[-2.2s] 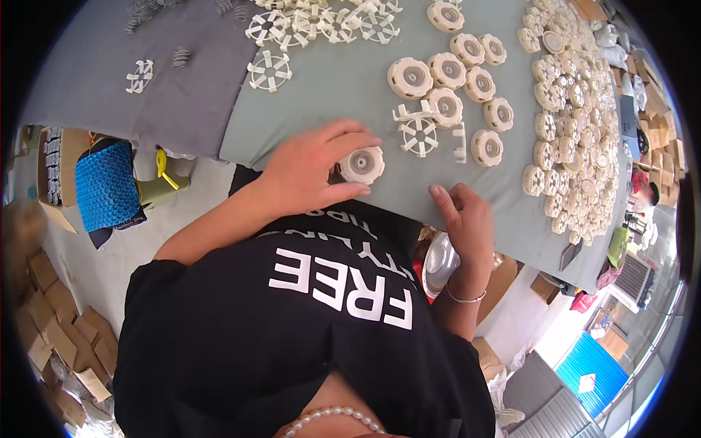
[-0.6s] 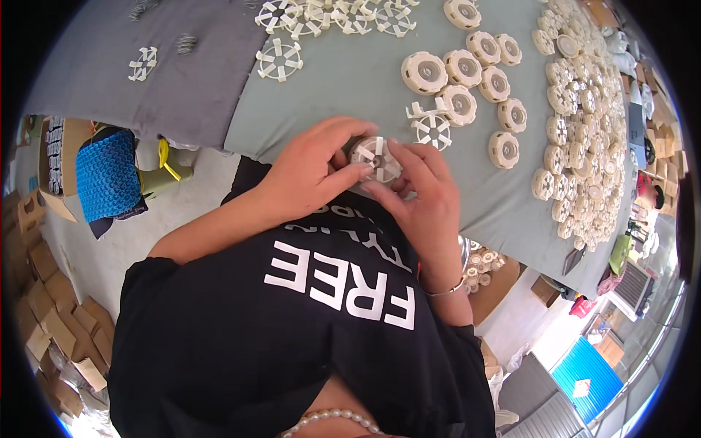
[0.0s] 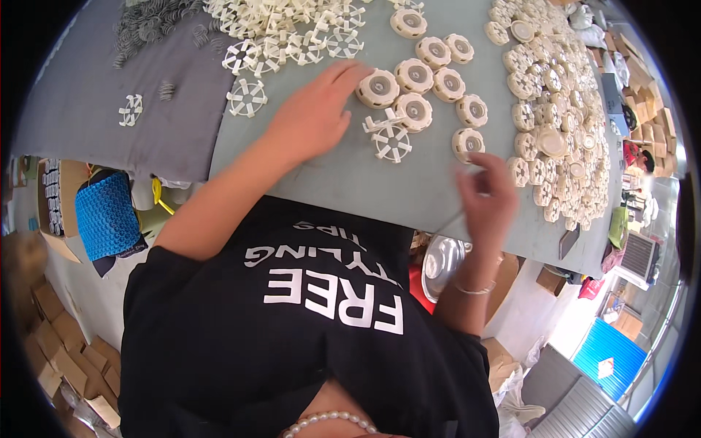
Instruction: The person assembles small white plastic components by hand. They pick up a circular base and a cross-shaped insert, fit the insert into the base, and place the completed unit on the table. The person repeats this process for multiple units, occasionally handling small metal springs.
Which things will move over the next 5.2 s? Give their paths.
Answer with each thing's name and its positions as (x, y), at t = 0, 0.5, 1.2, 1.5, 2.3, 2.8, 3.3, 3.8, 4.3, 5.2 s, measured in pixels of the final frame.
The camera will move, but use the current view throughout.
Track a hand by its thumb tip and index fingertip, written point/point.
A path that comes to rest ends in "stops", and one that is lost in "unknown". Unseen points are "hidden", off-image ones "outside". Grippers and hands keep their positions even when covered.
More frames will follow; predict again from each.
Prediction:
round white plastic base: (378, 89) (342, 148) (337, 159) (335, 161) hidden hidden hidden hidden hidden hidden
round white plastic base: (413, 112) (413, 112) (413, 112) (413, 112) (411, 112) (375, 171) (372, 172) (370, 171) (368, 176) (366, 175)
white spoked plastic insert: (392, 142) (410, 174) (388, 165) (340, 161) hidden hidden hidden hidden hidden hidden
white spoked plastic insert: (383, 122) (415, 161) (418, 186) (418, 186) (418, 186) (432, 180) (431, 183) (377, 171) (367, 175) (367, 175)
left hand: (346, 113)/(369, 76) (334, 165)/(353, 123) (333, 180)/(333, 137) (328, 168)/(332, 134) (403, 138)/(394, 98) (370, 192)/(385, 151) (371, 196)/(378, 154) (364, 181)/(369, 150) (360, 178)/(378, 147) (351, 189)/(367, 147)
right hand: (459, 170)/(475, 154) (433, 160)/(440, 145) (387, 186)/(402, 148) (345, 184)/(347, 144) (446, 198)/(463, 163) (425, 176)/(433, 185) (426, 198)/(445, 164) (375, 199)/(388, 157) (352, 210)/(381, 161) (359, 209)/(383, 153)

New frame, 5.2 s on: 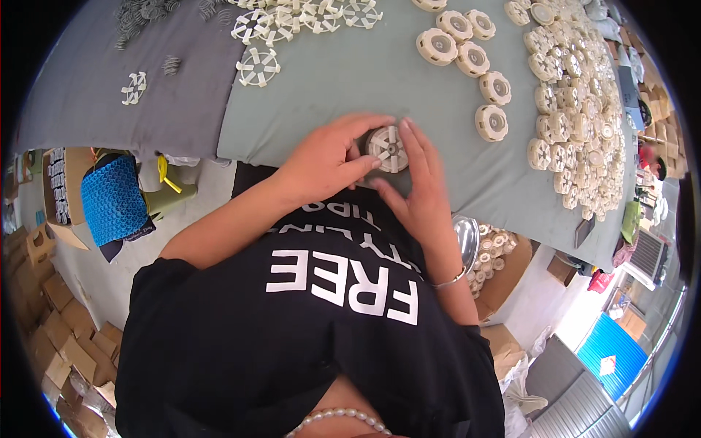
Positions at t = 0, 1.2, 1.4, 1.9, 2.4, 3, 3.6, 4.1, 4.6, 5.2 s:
round white plastic base: (386, 149) (391, 193) (542, 139) hidden hidden hidden hidden hidden hidden hidden
round white plastic base: (492, 123) (492, 123) (492, 123) (405, 123) (401, 136) (400, 139) (513, 129) (528, 92) stops
round white plastic base: (495, 89) (495, 89) (495, 89) (495, 89) (495, 89) (495, 89) (495, 89) (432, 114) (434, 122) (434, 122)
round white plastic base: (472, 59) (472, 59) (472, 59) (472, 59) (472, 59) (472, 59) (472, 59) (406, 69) stops
round white plastic base: (436, 46) (436, 46) (436, 46) (436, 46) (436, 46) (436, 46) (436, 46) (378, 37) stops
white spoked plastic insert: (387, 149) (389, 194) (540, 139) hidden hidden hidden hidden hidden hidden hidden
white spoked plastic insert: (257, 67) (257, 67) (257, 67) (355, 132) (460, 149) (405, 139) (513, 129) (528, 92) stops
white spoked plastic insert: hidden hidden hidden hidden hidden hidden hidden (300, 63) (368, 135) (471, 122)
white spoked plastic insert: hidden hidden hidden hidden hidden hidden hidden hidden (347, 140) (271, 75)
left hand: (370, 164)/(386, 121) (374, 203)/(397, 160) (304, 127)/(300, 84) (356, 157)/(358, 99) (392, 161)/(407, 111) (393, 153)/(397, 117) (328, 96)/(320, 62) (310, 90)/(291, 50) (355, 162)/(361, 112) (360, 138)/(367, 103)
right hand: (377, 186)/(404, 127) (391, 213)/(400, 159) (507, 154)/(537, 133) (392, 164)/(417, 120) (453, 177)/(464, 142) (398, 172)/(419, 126) (487, 138)/(509, 120) (408, 121)/(433, 79) (392, 176)/(392, 149) (451, 141)/(471, 107)

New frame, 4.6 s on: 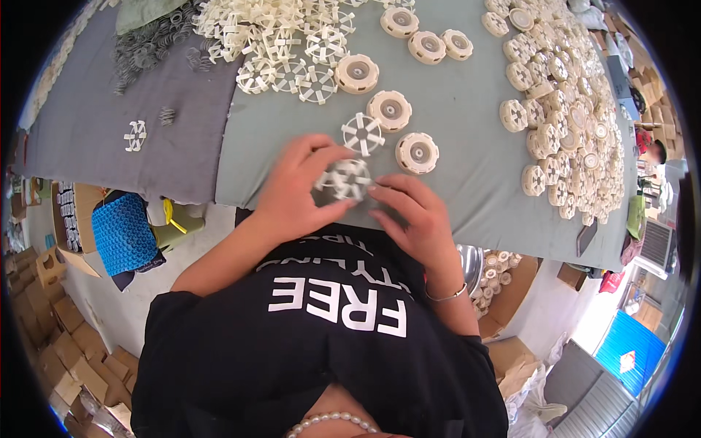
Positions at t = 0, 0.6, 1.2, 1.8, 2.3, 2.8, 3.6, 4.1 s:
round white plastic base: (417, 153) (417, 153) (416, 158) (409, 155) (488, 133) stops
round white plastic base: (389, 111) (389, 111) (389, 111) (389, 111) (389, 111) (389, 111) (384, 149) (368, 168)
white spoked plastic insert: (346, 180) (448, 153) (447, 154) (408, 155) (489, 133) stops
white spoked plastic insert: (363, 132) (363, 132) (363, 132) (363, 132) (285, 132) (367, 195) (446, 128) (375, 171)
white spoked plastic insert: (334, 178) (259, 120) (259, 120) (259, 120) (272, 127) (353, 176) (299, 113) (299, 113)
left hand: (342, 200)/(344, 152) (345, 177)/(348, 143) (408, 180)/(418, 134) (410, 161)/(416, 126) (295, 159)/(279, 108) (344, 196)/(355, 146) (386, 172)/(389, 123) (367, 184)/(363, 144)
right hand: (379, 210)/(376, 186) (434, 171)/(451, 135) (452, 172)/(462, 149) (419, 178)/(427, 142) (389, 169)/(397, 136) (377, 208)/(371, 157) (441, 147)/(456, 115) (389, 195)/(381, 153)

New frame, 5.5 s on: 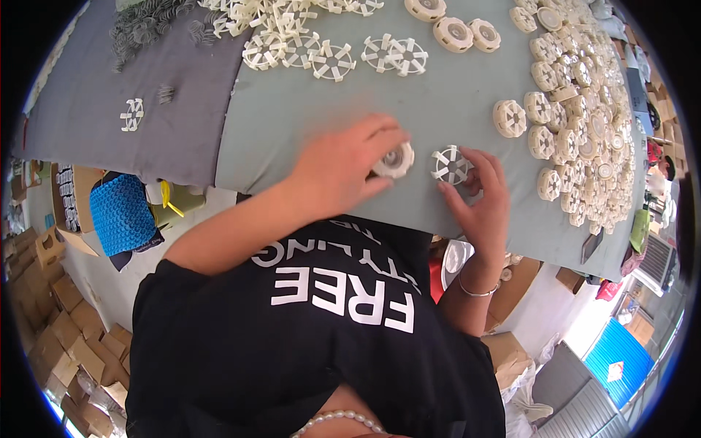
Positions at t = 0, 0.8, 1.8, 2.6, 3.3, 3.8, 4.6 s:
round white plastic base: (392, 158) (391, 170) (530, 169) stops
round white plastic base: (453, 34) (453, 34) (416, 66) (388, 157) (386, 159) (512, 154) (512, 154)
round white plastic base: (484, 35) (484, 35) (447, 55) (437, 97) (437, 97) (437, 97) (412, 111)
white spoked plastic insert: (450, 165) (398, 172) (530, 169) stops
white spoked plastic insert: (407, 57) (407, 57) (367, 67) (455, 172) (387, 158) (512, 154) (512, 154)
pair of tangled white spoked inserts: hidden hidden hidden (332, 72) (332, 72) (374, 74) (436, 168)
left hand: (384, 175)/(405, 129) (383, 184)/(390, 144) (367, 90)/(378, 44) (381, 188)/(401, 127) (380, 164)/(387, 123) (370, 87)/(370, 66) (411, 128)/(429, 87)
right hand: (445, 186)/(462, 149) (400, 200)/(415, 157) (413, 71)/(426, 46) (453, 197)/(467, 158) (391, 189)/(397, 149) (423, 168)/(445, 124) (426, 179)/(454, 148)

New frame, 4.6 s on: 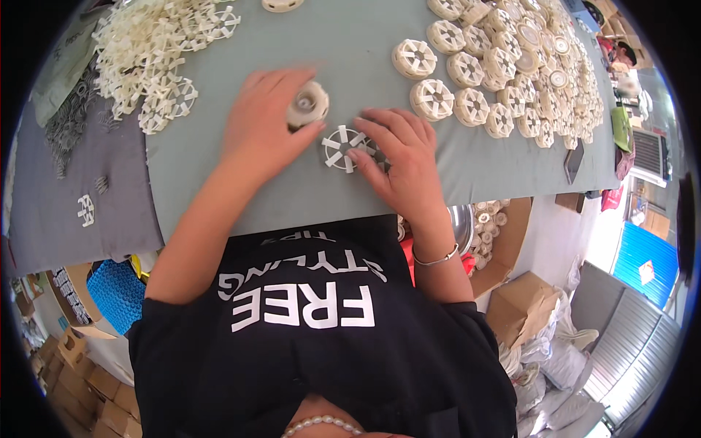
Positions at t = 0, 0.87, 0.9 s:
round white plastic base: (307, 104) (289, 133) (287, 134)
left hand: (314, 120)/(313, 73) (295, 157)/(297, 105) (294, 157)/(297, 105)
right hand: (349, 164)/(364, 121) (418, 123)/(453, 98) (417, 126)/(454, 99)

